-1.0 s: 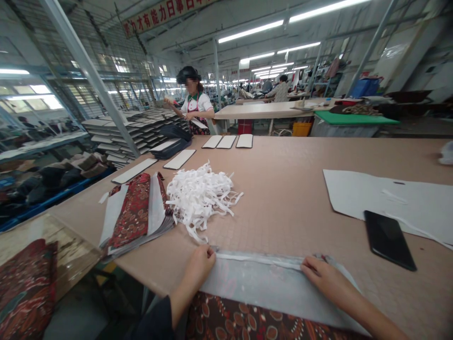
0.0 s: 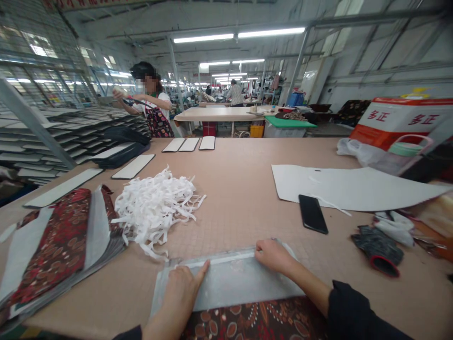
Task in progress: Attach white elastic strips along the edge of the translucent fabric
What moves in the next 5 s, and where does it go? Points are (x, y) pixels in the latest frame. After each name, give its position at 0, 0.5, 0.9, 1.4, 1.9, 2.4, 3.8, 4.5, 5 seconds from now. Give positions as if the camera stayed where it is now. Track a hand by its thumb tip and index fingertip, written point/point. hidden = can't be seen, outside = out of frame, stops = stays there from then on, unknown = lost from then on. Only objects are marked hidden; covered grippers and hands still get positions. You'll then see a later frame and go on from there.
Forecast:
red patterned fabric with translucent border: (241, 300) (241, 300) (241, 300) (241, 300) (241, 300) (240, 290) stops
left hand: (184, 278)/(207, 263) (238, 267)/(242, 263) (236, 265)/(246, 254) (243, 265)/(252, 253) (182, 281)/(195, 267) (256, 254)/(258, 254) (274, 251)/(280, 243) stops
right hand: (260, 252)/(259, 255) (270, 250)/(271, 253) (288, 247)/(287, 250) (286, 245)/(283, 244) (289, 258)/(278, 255) (293, 254)/(292, 256) (283, 241)/(282, 242) (283, 240)/(279, 239) (283, 238)/(278, 238)

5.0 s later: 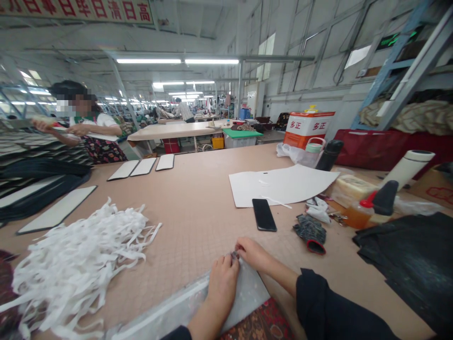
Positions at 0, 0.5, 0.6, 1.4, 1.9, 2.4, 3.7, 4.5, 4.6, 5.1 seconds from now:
red patterned fabric with translucent border: (209, 326) (209, 332) (209, 335) outside outside outside outside outside outside outside
left hand: (232, 267)/(237, 261) (227, 276)/(231, 273) (222, 281)/(225, 278) outside outside outside outside outside outside outside
right hand: (240, 252)/(236, 253) (240, 270)/(231, 270) (241, 274)/(230, 270) (220, 286)/(216, 295) outside outside outside outside outside outside

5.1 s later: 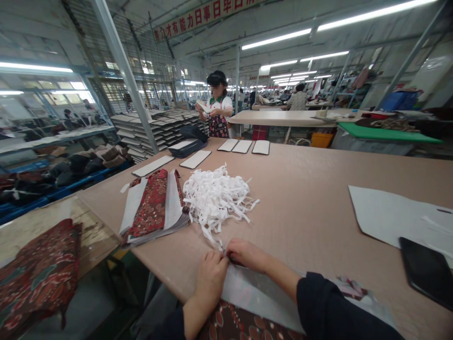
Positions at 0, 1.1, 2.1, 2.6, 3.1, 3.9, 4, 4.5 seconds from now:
red patterned fabric with translucent border: (276, 314) (273, 313) (289, 321) (281, 312) (290, 307) (285, 313) stops
left hand: (224, 263)/(227, 263) (225, 267)/(232, 261) (236, 269)/(246, 258) outside (298, 287)/(301, 282) (234, 242)/(242, 236) (236, 230)/(244, 221) (222, 212)/(222, 201)
right hand: (233, 255)/(228, 259) (231, 253)/(227, 254) (305, 290)/(299, 288) (356, 333)/(339, 329) (324, 292)/(315, 289) (276, 231)/(269, 230) (259, 215)/(253, 213) (322, 233)/(322, 237)

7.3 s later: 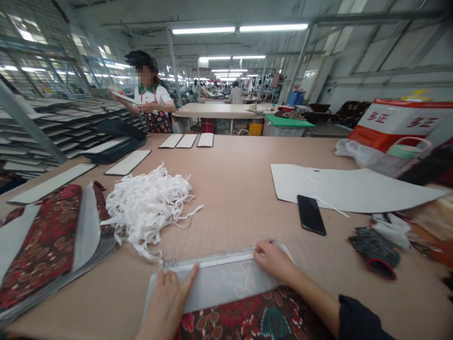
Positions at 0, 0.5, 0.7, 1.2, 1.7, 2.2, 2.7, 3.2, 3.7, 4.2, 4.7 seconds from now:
red patterned fabric with translucent border: (234, 299) (234, 299) (234, 299) (234, 299) (234, 299) (234, 299) (234, 299) (234, 299) (244, 276) (239, 275) (239, 275)
white elastic strip: (221, 261) (220, 260) (216, 261) (222, 258) (220, 257) (218, 257) (227, 256) (237, 255) (227, 257) stops
left hand: (174, 286)/(197, 265) (188, 279)/(199, 267) (219, 270)/(227, 259) (225, 272)/(237, 258) (230, 269)/(245, 255) (235, 266)/(247, 256) unknown
right hand: (258, 253)/(258, 256) (258, 253)/(257, 255) (257, 252)/(258, 254) (280, 245)/(280, 249) (283, 247)/(282, 250) (278, 247)/(273, 246) unknown

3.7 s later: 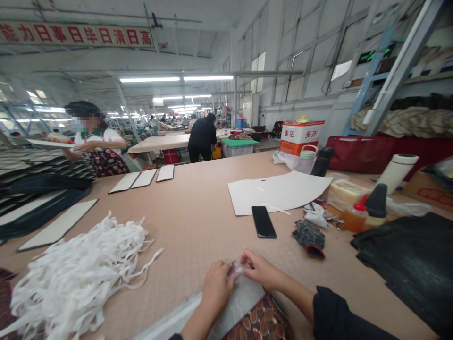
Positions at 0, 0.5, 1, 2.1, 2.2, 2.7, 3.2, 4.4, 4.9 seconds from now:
red patterned fabric with translucent border: (219, 323) (217, 322) (216, 323) (217, 327) (217, 328) (214, 338) outside outside outside
white elastic strip: (188, 309) (190, 307) (189, 307) (187, 313) (185, 315) (175, 318) (169, 328) hidden hidden
left hand: (235, 275)/(234, 271) (235, 277)/(240, 274) (234, 282)/(240, 270) (235, 281)/(240, 274) (233, 280)/(239, 273) (226, 293)/(230, 288) outside/(171, 339) outside outside
right hand: (245, 273)/(241, 267) (245, 268)/(241, 263) (241, 263)/(241, 265) (243, 258)/(238, 259) (242, 264)/(236, 266) (239, 285)/(233, 285) (243, 288)/(232, 290) outside outside

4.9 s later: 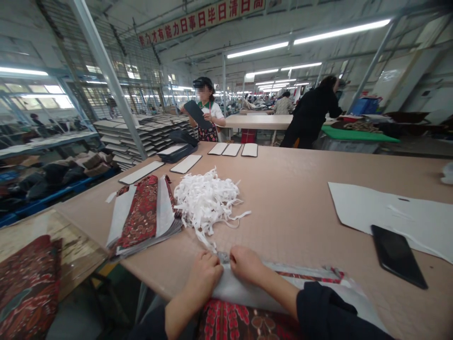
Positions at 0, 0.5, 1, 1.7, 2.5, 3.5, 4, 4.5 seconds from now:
red patterned fabric with translucent border: (273, 306) (274, 307) (274, 306) (279, 303) (278, 299) (282, 305) (275, 303) (272, 303)
left hand: (222, 269)/(221, 273) (226, 261)/(226, 261) (231, 264)/(232, 265) (234, 268)/(231, 269) (220, 272)/(223, 275) (214, 272)/(218, 261) (215, 267)/(218, 255) (217, 270)/(223, 263)
right hand: (234, 259)/(232, 261) (240, 263)/(235, 264) (263, 266)/(255, 264) (281, 282)/(278, 282) (230, 275)/(229, 277) (245, 270)/(240, 269) (231, 257)/(224, 257) (225, 255)/(221, 258)

